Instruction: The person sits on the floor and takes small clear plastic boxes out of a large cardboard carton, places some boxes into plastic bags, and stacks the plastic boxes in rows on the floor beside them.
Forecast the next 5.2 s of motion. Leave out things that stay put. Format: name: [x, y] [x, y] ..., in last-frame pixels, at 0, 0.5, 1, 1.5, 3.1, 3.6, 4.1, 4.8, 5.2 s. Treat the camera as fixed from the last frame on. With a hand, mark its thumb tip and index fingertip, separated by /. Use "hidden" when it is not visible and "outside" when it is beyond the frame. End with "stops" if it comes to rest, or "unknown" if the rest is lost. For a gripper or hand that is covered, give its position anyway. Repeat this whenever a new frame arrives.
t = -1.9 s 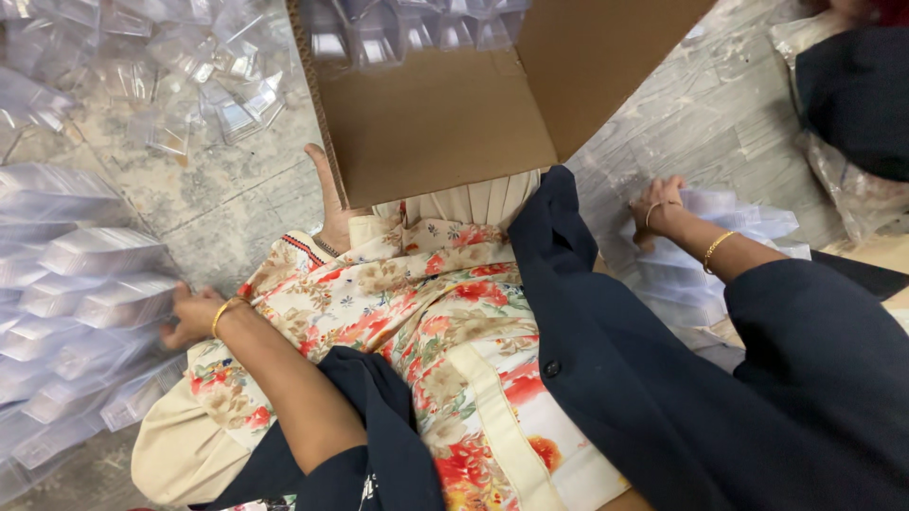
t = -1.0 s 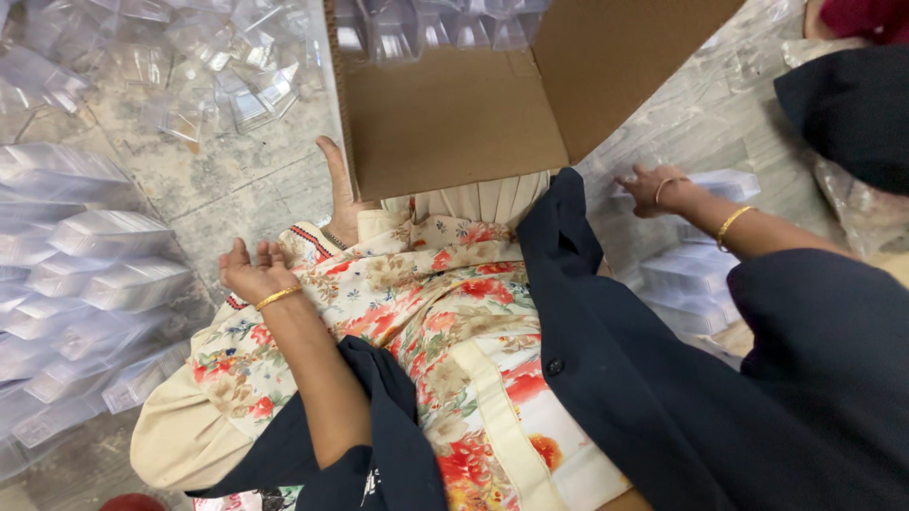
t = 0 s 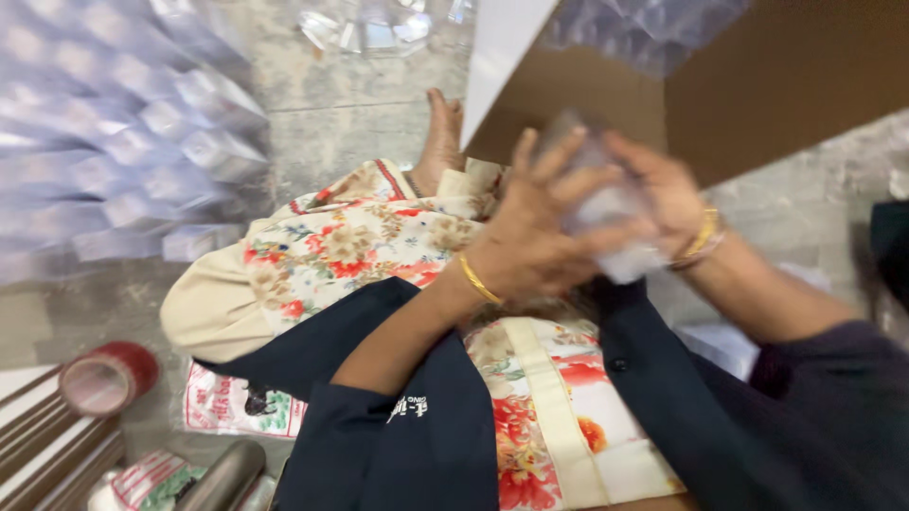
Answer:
stack of clear plastic boxes: [604, 199] [289, 155] [245, 129] stops
tall stack of clear plastic boxes: hidden hidden [746, 287] [754, 298] [299, 74] [309, 67] [292, 76] [302, 101] [326, 95]
left hand: [600, 267]/[647, 236] [326, 139]/[272, 148] [267, 106]/[225, 161] [364, 124]/[306, 128] [348, 130]/[301, 124] [332, 93]/[303, 86] [303, 109]/[304, 100] [332, 124]/[280, 131] [353, 119]/[290, 96]
right hand: [617, 139]/[573, 146] [598, 235]/[578, 235] [727, 309]/[741, 250] [726, 278]/[723, 248] [271, 58]/outside unknown

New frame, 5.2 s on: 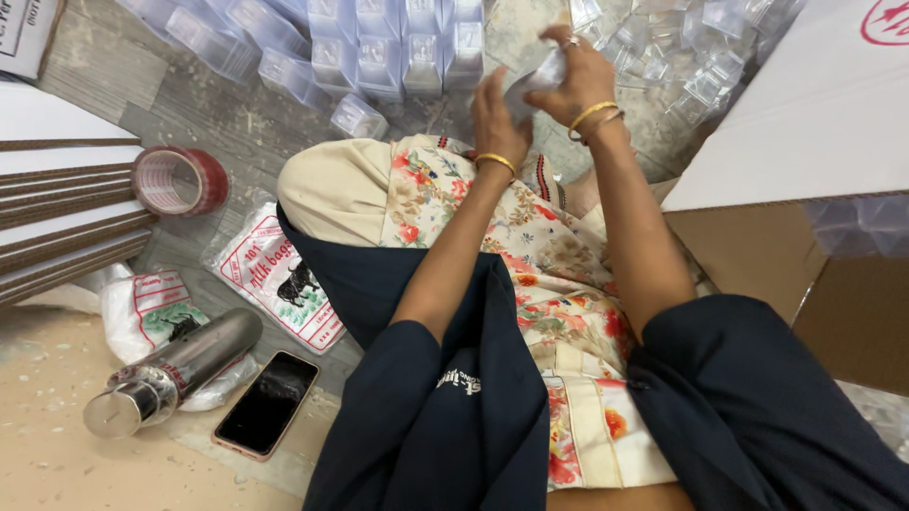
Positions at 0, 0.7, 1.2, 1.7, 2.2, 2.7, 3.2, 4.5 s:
tall stack of clear plastic boxes: [534, 82] [554, 215] [560, 229] [561, 228] [565, 233] [578, 239] [577, 219] [579, 229]
short stack of clear plastic boxes: hidden hidden hidden hidden hidden [529, 192] [514, 121] [532, 122]
left hand: [530, 113]/[501, 60] [525, 186]/[528, 136] [521, 201]/[526, 146] [525, 200]/[533, 173] [547, 225]/[538, 210] [544, 212]/[535, 166] [526, 147]/[536, 114] [567, 230]/[557, 212]
right hand: [520, 90]/[546, 24] [556, 237]/[555, 172] [558, 251]/[544, 187] [554, 250]/[549, 191] [561, 253]/[564, 202] [567, 249]/[565, 198] [575, 241]/[584, 179] [579, 248]/[595, 203]

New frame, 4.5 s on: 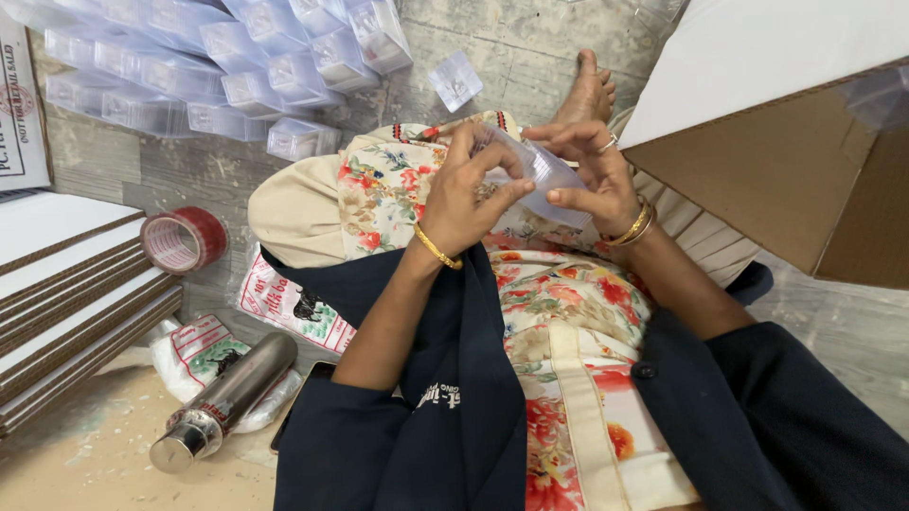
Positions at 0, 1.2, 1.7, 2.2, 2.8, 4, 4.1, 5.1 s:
tall stack of clear plastic boxes: [543, 179] [548, 180] [556, 183] [612, 205] [630, 220] [592, 226] [592, 225] [570, 188]
short stack of clear plastic boxes: [454, 81] [453, 81] [459, 89] [459, 89] [459, 89] [461, 56] [447, 49] [452, 27]
left hand: [528, 185]/[513, 168] [471, 110]/[495, 56] [538, 185]/[541, 172] [567, 184]/[572, 168] [504, 138]/[503, 113] [470, 68]/[441, 19] [460, 63]/[423, 19] [565, 201]/[575, 160]
right hand: [550, 200]/[553, 146] [554, 191]/[548, 141] [560, 192]/[565, 153] [632, 219]/[636, 181] [640, 225]/[641, 184] [602, 226]/[595, 185] [602, 228]/[594, 184] [618, 262]/[627, 222]

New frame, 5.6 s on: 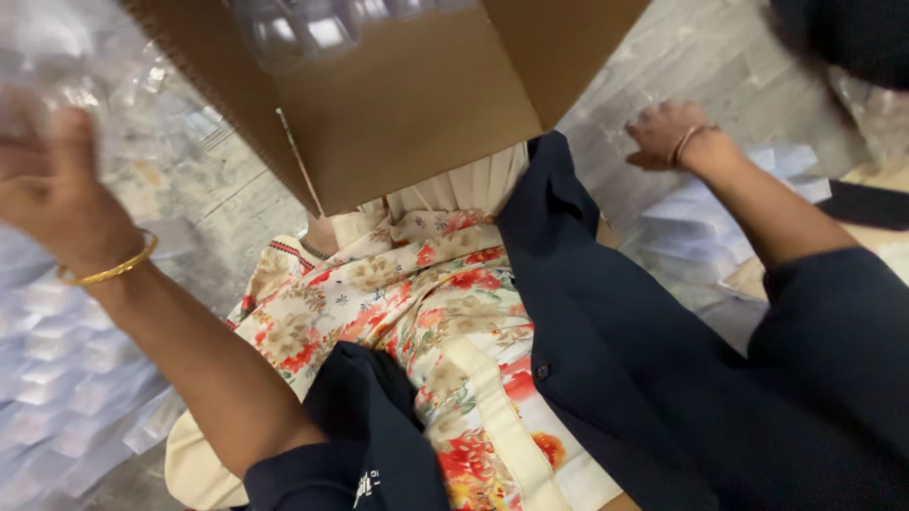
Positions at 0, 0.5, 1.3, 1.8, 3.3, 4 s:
stack of clear plastic boxes: hidden [715, 158] [544, 190] [341, 292] hidden hidden
stack of clear plastic boxes: hidden hidden hidden hidden [638, 183] [326, 262]
left hand: [92, 122]/[110, 121] [176, 218]/[138, 212] [527, 272]/[561, 238] [351, 316]/[298, 294] [172, 291]/[130, 313] [354, 276]/[294, 267]
right hand: [629, 165]/[633, 134] [684, 187]/[679, 149] [554, 135]/[534, 126] [549, 191]/[535, 188] [607, 163]/[595, 174] [444, 184]/[415, 202]

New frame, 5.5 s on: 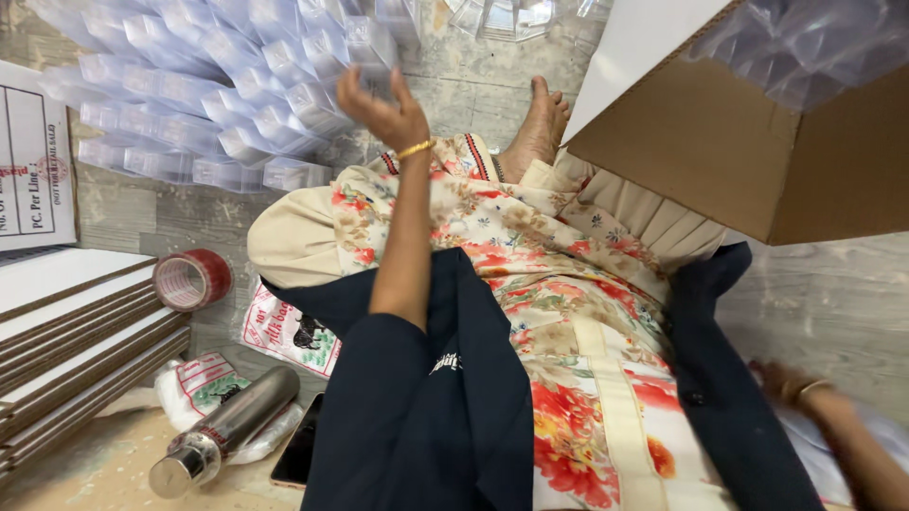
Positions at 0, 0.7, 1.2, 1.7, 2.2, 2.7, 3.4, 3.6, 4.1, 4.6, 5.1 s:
stack of clear plastic boxes: hidden hidden [763, 335] [802, 334] [562, 212] [372, 83] [370, 72] [377, 73] [545, 161] [762, 267] [758, 286]
right hand: [761, 376]/[765, 372] [740, 415]/[746, 399] [734, 345]/[730, 307] [815, 290]/[782, 271] [653, 199]/[605, 203] [712, 282]/[700, 270] [771, 289]/[765, 281] [759, 291]/[756, 282] [792, 292]/[767, 244] [750, 320]/[773, 229] [749, 341]/[771, 245]

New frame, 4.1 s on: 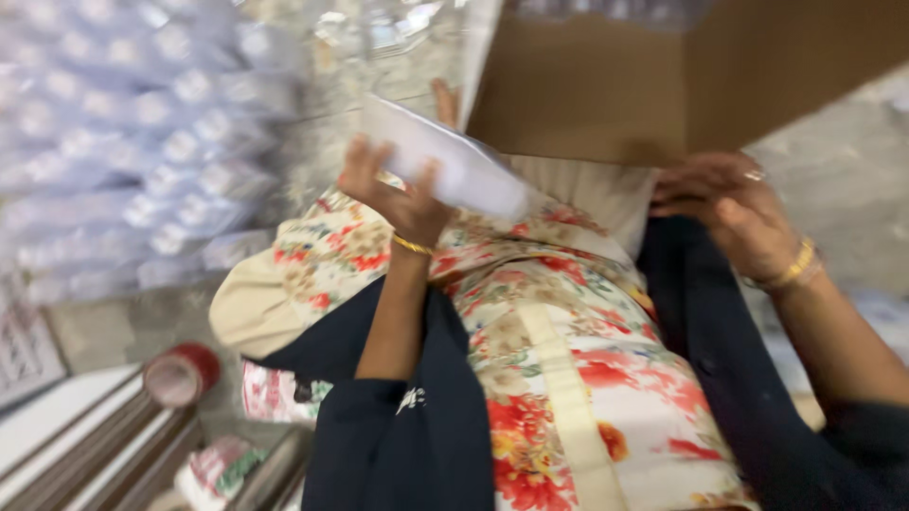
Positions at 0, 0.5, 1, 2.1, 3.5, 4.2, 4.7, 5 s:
stack of clear plastic boxes: [443, 159] [682, 192] [690, 210] [672, 210] [597, 213] [549, 209] [526, 212] [534, 207]
short stack of clear plastic boxes: hidden hidden hidden hidden [521, 179] [347, 141] [312, 139] [312, 139]
left hand: [446, 165]/[409, 156] [642, 185]/[647, 132] [656, 173]/[667, 160] [628, 172]/[645, 153] [535, 195]/[512, 138] [366, 138]/[342, 109] [483, 206]/[472, 171] [493, 220]/[485, 190]
right hand: [719, 206]/[688, 165] [690, 246]/[689, 149] [699, 266]/[693, 164] [675, 258]/[663, 172] [615, 245]/[589, 185] [559, 227]/[536, 172] [541, 235]/[512, 184] [545, 229]/[528, 168]

